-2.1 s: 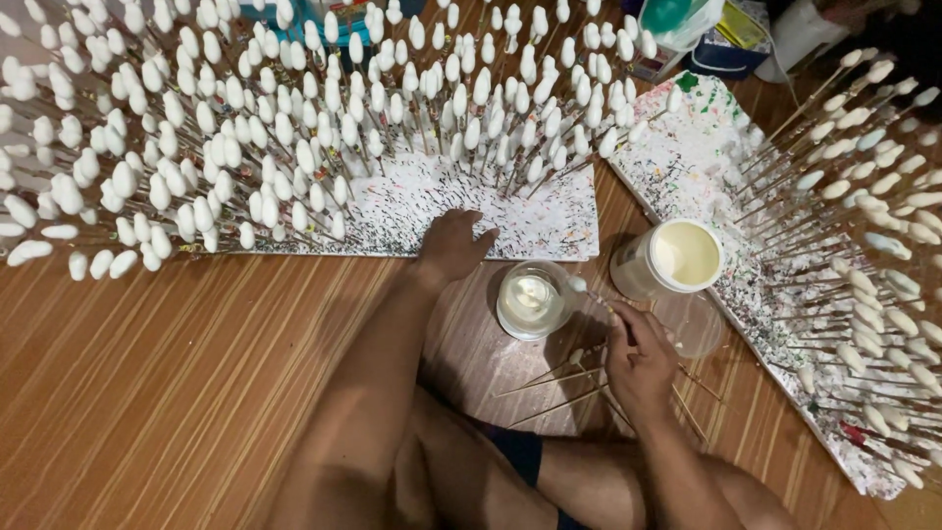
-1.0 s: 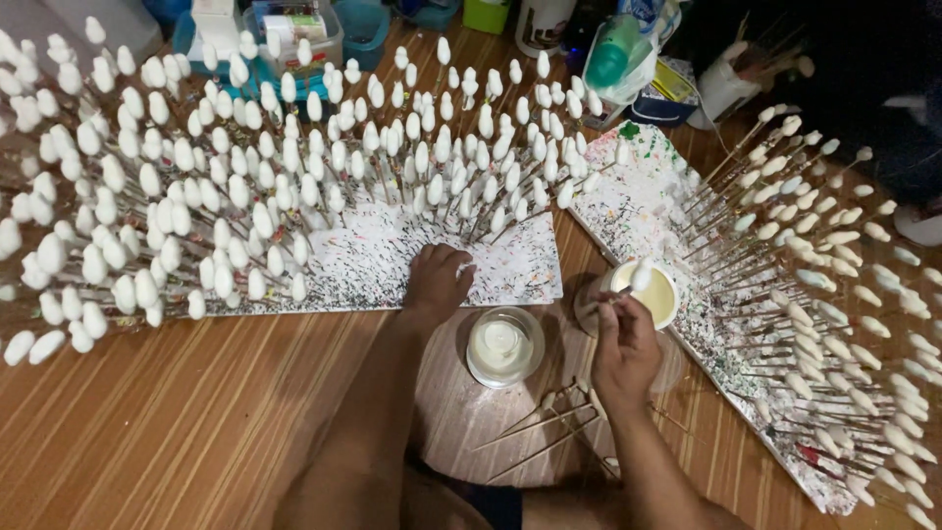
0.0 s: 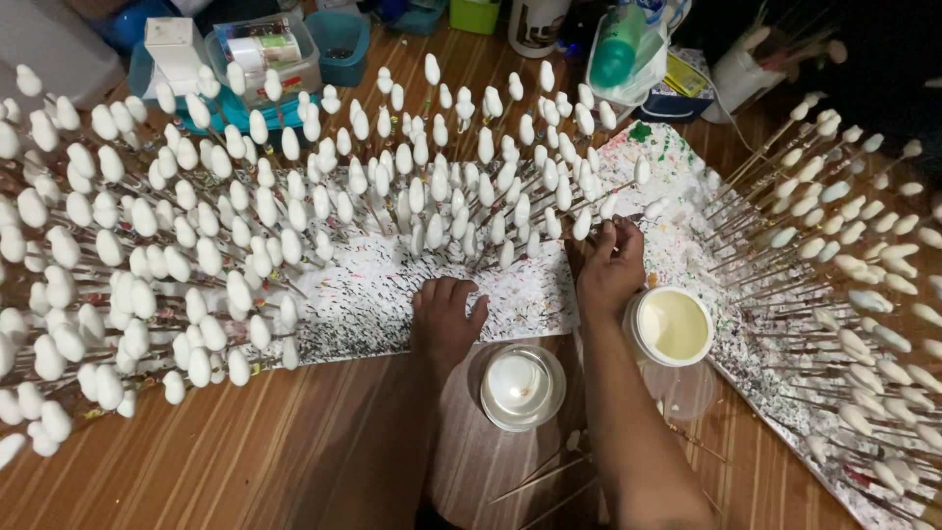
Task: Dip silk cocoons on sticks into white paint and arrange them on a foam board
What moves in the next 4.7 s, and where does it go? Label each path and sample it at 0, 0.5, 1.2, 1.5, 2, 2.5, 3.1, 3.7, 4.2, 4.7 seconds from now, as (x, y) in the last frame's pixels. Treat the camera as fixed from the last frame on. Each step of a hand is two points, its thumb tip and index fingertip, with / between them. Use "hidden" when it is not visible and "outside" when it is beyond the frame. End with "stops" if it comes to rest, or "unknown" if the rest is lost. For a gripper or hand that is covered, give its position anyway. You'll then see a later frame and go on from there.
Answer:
white silk cocoon on a stick: hidden hidden hidden hidden hidden hidden (647, 392) (647, 394) (664, 396) (665, 409)
left hand: (486, 300)/(474, 289) (485, 299)/(474, 288) (484, 297)/(472, 287) (482, 297)/(473, 285) (495, 326)/(487, 309) (580, 446)/(578, 422) (581, 467)/(576, 443) (583, 484)/(571, 456) (592, 472)/(576, 446) (615, 427)/(613, 414)
right hand: (619, 223)/(623, 220) (606, 222)/(610, 214) (586, 253)/(613, 227) (607, 314)/(637, 278) (690, 428)/(689, 412) (631, 429)/(622, 413) (614, 422)/(610, 409) (639, 432)/(635, 416) (667, 436)/(657, 422) (649, 429)/(640, 424)

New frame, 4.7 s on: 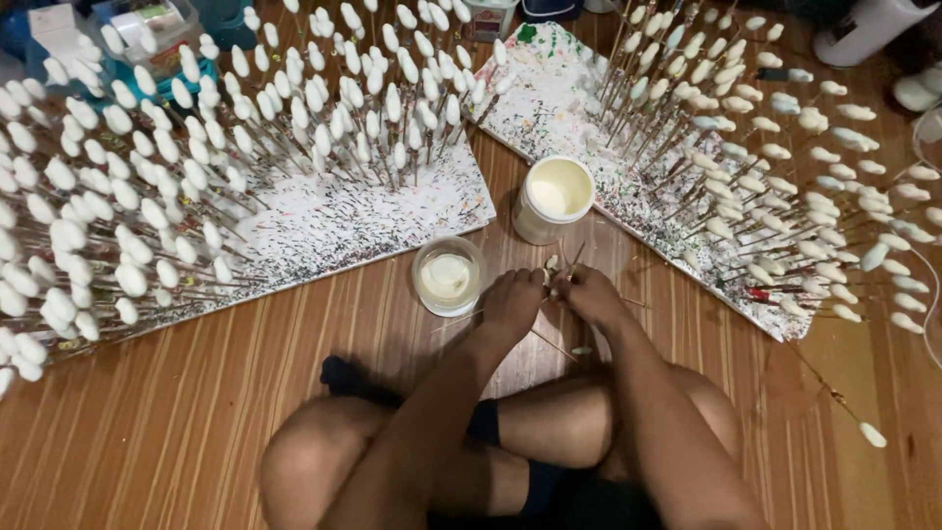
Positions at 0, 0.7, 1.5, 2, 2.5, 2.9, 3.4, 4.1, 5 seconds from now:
white silk cocoon on a stick: (573, 265) (560, 275) (585, 245) (582, 176) (557, 190) (557, 189) (562, 189) (582, 193) (575, 200)
left hand: (534, 291)/(532, 282) (523, 279)/(522, 271) (545, 238)/(552, 226) (536, 231)/(540, 202) (524, 231)/(540, 206) (525, 232)/(542, 206) (526, 232)/(544, 202) (566, 228)/(563, 185) (567, 247)/(574, 197)
right hand: (560, 283)/(557, 285) (558, 287)/(558, 286) (585, 260)/(598, 235) (613, 180)/(604, 182) (572, 191)/(568, 196) (571, 189)/(566, 192) (579, 189)/(572, 193) (616, 210)/(608, 207) (584, 226)/(577, 205)

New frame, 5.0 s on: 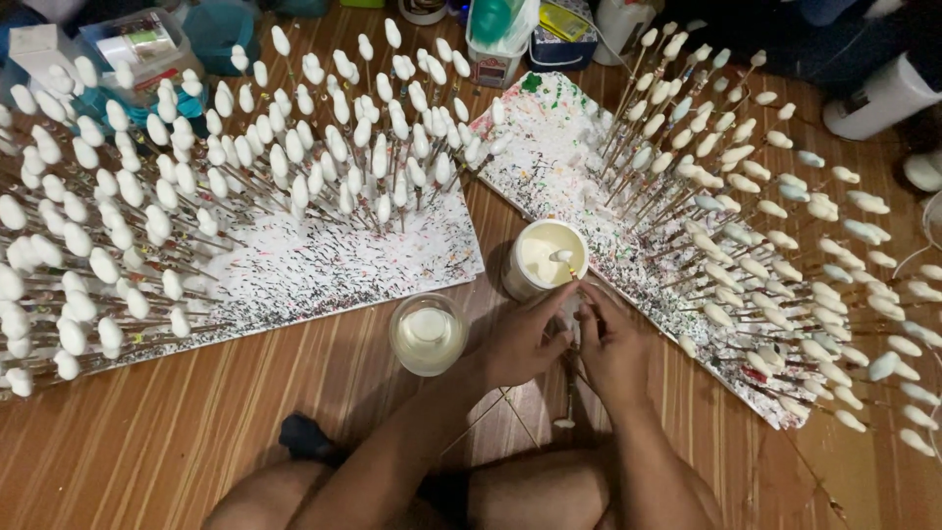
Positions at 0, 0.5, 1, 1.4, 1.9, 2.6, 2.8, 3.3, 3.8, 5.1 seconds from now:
white silk cocoon on a stick: (578, 283) (577, 278) (585, 269) (591, 268) (601, 283) (564, 294) (545, 307) (532, 344) (459, 339) (457, 345)
left hand: (567, 332)/(578, 279) (525, 305)/(543, 274) (522, 307)/(545, 270) (523, 307)/(544, 270) (528, 311)/(544, 269) (435, 387)/(425, 328) (416, 352)/(405, 302) (390, 325)/(377, 292) (382, 352)/(377, 335) (376, 347)/(376, 340)
right hand: (586, 312)/(581, 289) (585, 305)/(576, 284) (592, 303)/(583, 282) (600, 302)/(591, 278) (618, 300)/(615, 285) (577, 313)/(572, 301) (553, 321)/(554, 307) (519, 338)/(524, 322) (468, 351)/(466, 344) (477, 354)/(469, 344)

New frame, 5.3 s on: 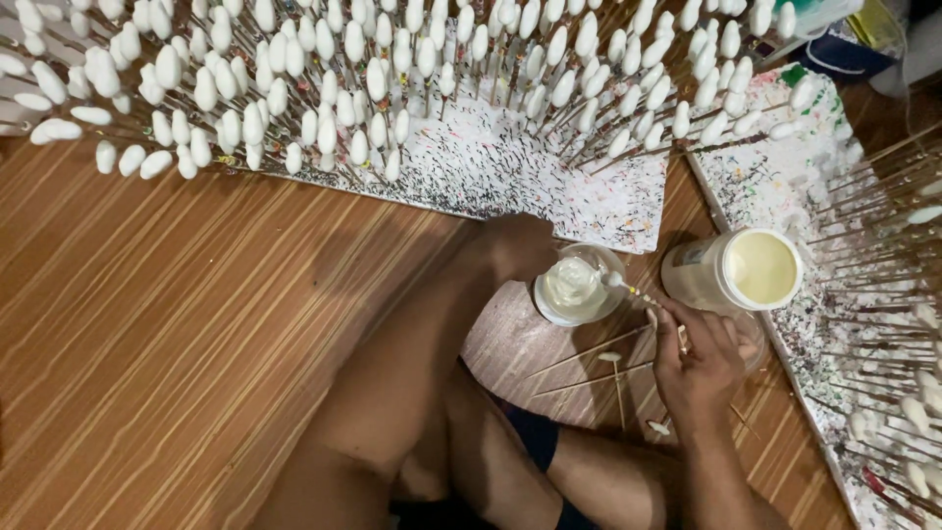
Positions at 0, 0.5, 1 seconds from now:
left hand: (550, 266)/(537, 256) (544, 258)/(535, 239) (543, 250)/(536, 226)
right hand: (670, 319)/(667, 305) (649, 311)/(648, 301) (658, 314)/(656, 302)

